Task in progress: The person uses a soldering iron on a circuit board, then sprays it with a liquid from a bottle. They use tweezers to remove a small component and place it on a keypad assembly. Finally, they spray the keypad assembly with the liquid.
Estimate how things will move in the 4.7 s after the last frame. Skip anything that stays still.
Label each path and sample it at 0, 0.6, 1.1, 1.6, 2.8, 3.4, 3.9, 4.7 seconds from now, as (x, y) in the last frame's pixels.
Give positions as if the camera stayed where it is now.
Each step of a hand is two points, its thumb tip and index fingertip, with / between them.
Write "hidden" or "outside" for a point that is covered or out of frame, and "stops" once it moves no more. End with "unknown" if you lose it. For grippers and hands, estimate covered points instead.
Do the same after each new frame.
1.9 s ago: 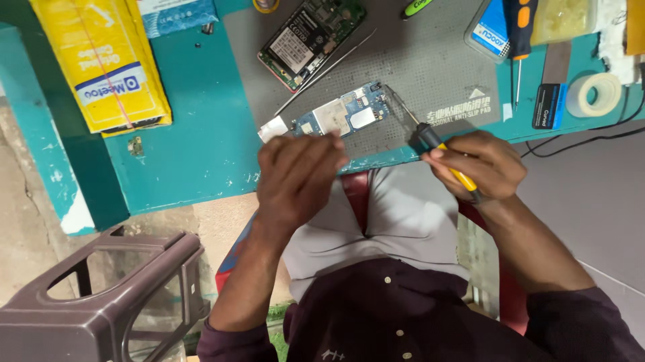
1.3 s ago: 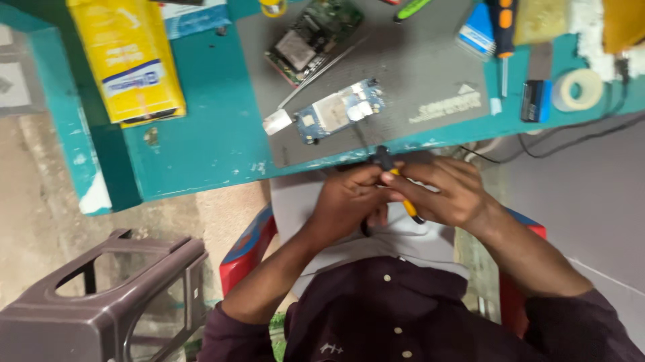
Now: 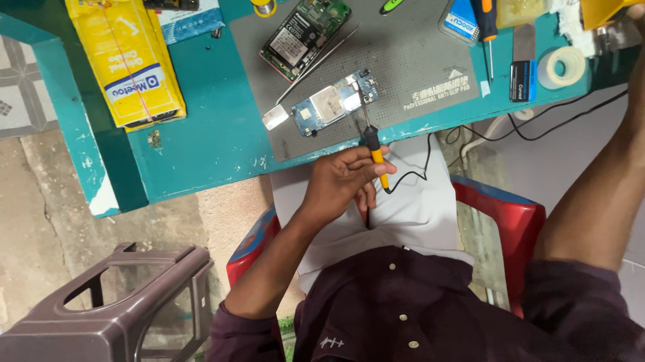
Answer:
yellow and black soldering iron: (374, 146) (371, 145) (366, 138) (366, 140) hidden (638, 37) (632, 38) hidden
left hand: (380, 166)/(388, 153) (375, 164)/(381, 149) (371, 157)/(379, 142) (371, 162)/(376, 152) (296, 135)/(306, 130) stops
right hand: (619, 20)/(610, 11) (571, 33)/(573, 22) (553, 35)/(564, 22) (416, 158)/(428, 130) unknown

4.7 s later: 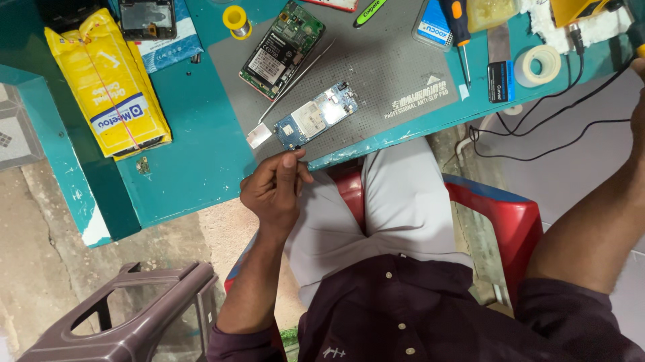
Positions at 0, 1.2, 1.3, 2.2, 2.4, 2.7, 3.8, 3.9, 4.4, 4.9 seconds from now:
blue circuit board: (316, 117) (316, 117) (316, 117) (316, 117) (316, 117) (316, 117) (308, 106) (307, 103) (311, 99) (305, 98)
green and black toothbrush: (380, 3) (380, 3) (380, 3) (380, 3) (380, 3) (378, 12) (407, 52) (405, 55) (359, 61) (370, 54)
left hand: (290, 155)/(300, 151) (295, 156)/(305, 151) (297, 156)/(307, 151) (305, 149)/(286, 134) (317, 149)/(291, 122) (312, 146)/(287, 116) (306, 121)/(287, 91) (301, 115)/(292, 87) (300, 107)/(302, 92) (300, 106)/(295, 86)

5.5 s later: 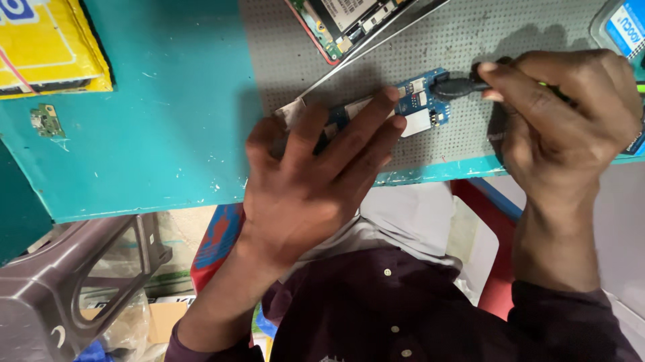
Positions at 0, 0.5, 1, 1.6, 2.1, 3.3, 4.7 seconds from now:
blue circuit board: (382, 114) (384, 116) (381, 117) (378, 116) (381, 118) (380, 140) (389, 147)
green and black toothbrush: (539, 87) (517, 139) (511, 125) (515, 111) (522, 101) (436, 137) (541, 104)
left hand: (384, 146)/(390, 117) (376, 145)/(388, 118) (371, 151)/(382, 120) (360, 155)/(378, 119) (361, 161)/(376, 126) (371, 176)/(370, 153) (383, 189)/(386, 162)
right hand: (502, 99)/(487, 79) (540, 123)/(517, 99) (518, 127)/(508, 116) (480, 105)/(467, 99) (533, 111)/(528, 89) (454, 147)/(456, 144) (555, 114)/(631, 59)

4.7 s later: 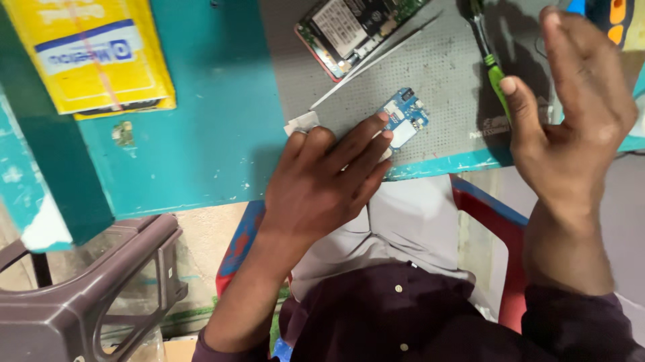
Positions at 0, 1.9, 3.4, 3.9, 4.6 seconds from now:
blue circuit board: (388, 134) (369, 140) stops
green and black toothbrush: (495, 72) (517, 55) stops
left hand: (384, 162)/(384, 136) (368, 175)/(363, 151) stops

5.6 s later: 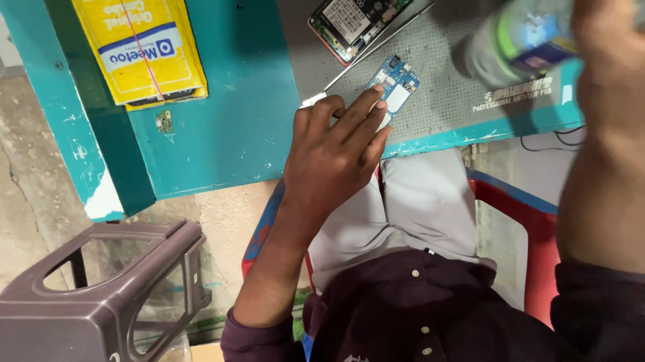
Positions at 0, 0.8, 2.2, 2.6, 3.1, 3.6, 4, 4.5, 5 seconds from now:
blue circuit board: (386, 96) (389, 94) (393, 88) (394, 86) (394, 89) (377, 99) stops
green and black toothbrush: outside outside outside (555, 57) (611, 130) (489, 64) (486, 64) (492, 67) (487, 76)
clear plastic spray bottle: (534, 38) (533, 11) stops
left hand: (386, 131)/(380, 110) (389, 129)/(382, 107) (392, 125)/(388, 95) (392, 122)/(388, 93) (387, 123)/(388, 95) (370, 136)/(382, 106) (368, 128)/(383, 107) stops
right hand: (548, 43)/(554, 33) (497, 122)/(578, 104) (529, 143)/(539, 128) (556, 37)/(552, 9) (599, 139)/(581, 142) (536, 91)/(498, 73) (521, 90)/(483, 70) (524, 90)/(492, 76) (520, 84)/(487, 82)

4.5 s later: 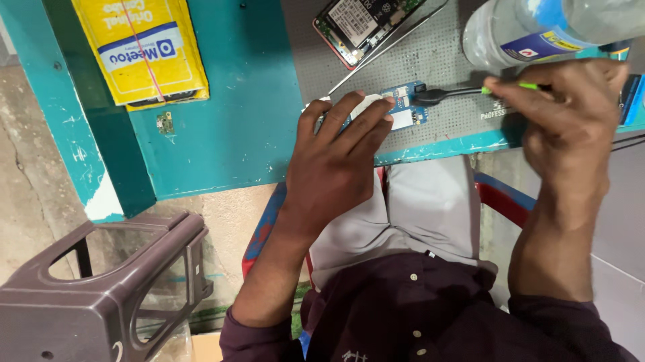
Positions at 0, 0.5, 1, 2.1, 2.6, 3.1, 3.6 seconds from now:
green and black toothbrush: (496, 89) (490, 100) (524, 103) (488, 111) (505, 109) (487, 108) (491, 110)
right hand: (530, 104)/(497, 90) (526, 98)/(491, 95) (537, 108)/(507, 104) (517, 119)/(489, 110) (527, 120)/(495, 106) (526, 117)/(491, 104) (469, 120)/(474, 95)

